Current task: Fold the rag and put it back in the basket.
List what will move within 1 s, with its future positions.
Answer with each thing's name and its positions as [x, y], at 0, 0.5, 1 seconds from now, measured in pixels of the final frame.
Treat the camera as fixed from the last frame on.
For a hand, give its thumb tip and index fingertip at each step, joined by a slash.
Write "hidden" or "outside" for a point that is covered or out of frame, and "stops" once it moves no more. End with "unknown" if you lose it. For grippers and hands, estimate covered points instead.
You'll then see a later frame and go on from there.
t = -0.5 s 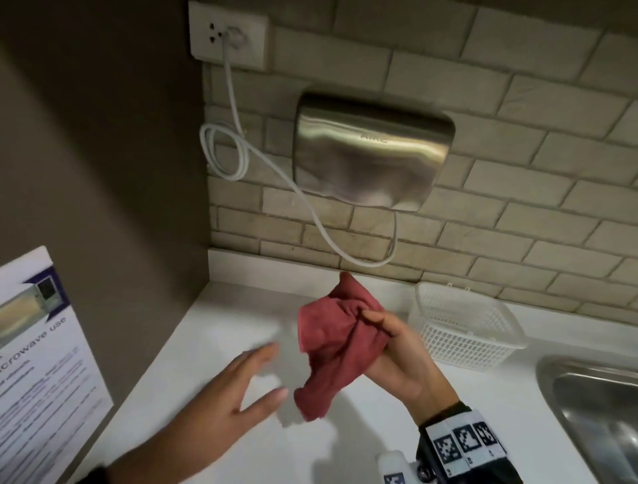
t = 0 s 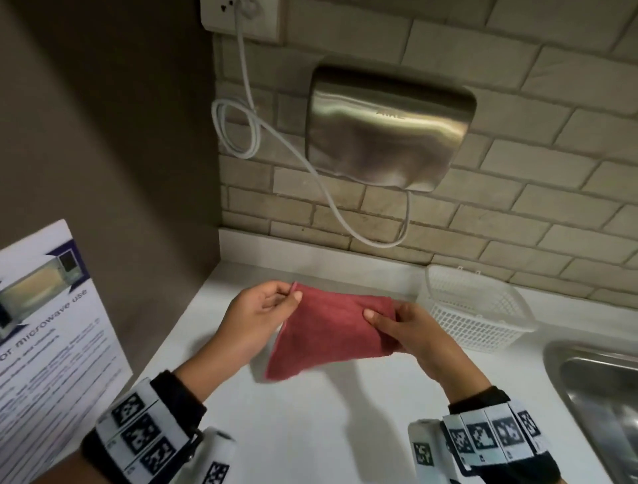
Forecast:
red rag: [329, 329] [325, 342] [333, 324]
left hand: [298, 295]/[304, 299] [300, 302]/[290, 261] [302, 280]/[298, 279]
right hand: [362, 311]/[361, 308] [364, 328]/[361, 283] [382, 284]/[378, 293]

